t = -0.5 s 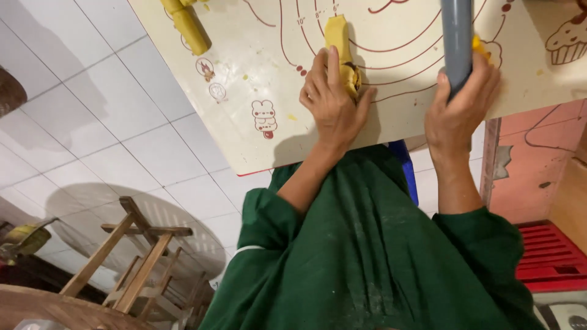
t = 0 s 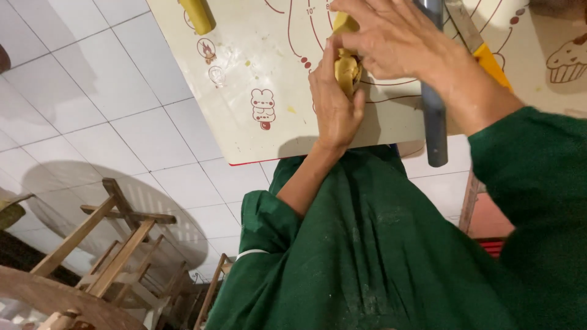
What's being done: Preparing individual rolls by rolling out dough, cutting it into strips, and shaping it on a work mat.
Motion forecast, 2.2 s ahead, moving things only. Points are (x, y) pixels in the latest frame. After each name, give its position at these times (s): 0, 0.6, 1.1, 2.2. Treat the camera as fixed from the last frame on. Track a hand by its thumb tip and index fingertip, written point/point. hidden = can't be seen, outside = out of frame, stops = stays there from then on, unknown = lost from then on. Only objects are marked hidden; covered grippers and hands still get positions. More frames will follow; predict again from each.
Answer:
yellow dough strip roll: (346, 62) (334, 67) (331, 56) (334, 53)
gray pipe rolling pin: (434, 84) (434, 84) (434, 84) (405, 74)
left hand: (355, 87)/(330, 47) (320, 93)/(332, 46) (296, 67)/(328, 36) (304, 69)/(324, 34)
right hand: (374, 50)/(339, 39) (357, 51)/(345, 39) (371, 84)/(431, 30) (386, 64)/(403, 24)

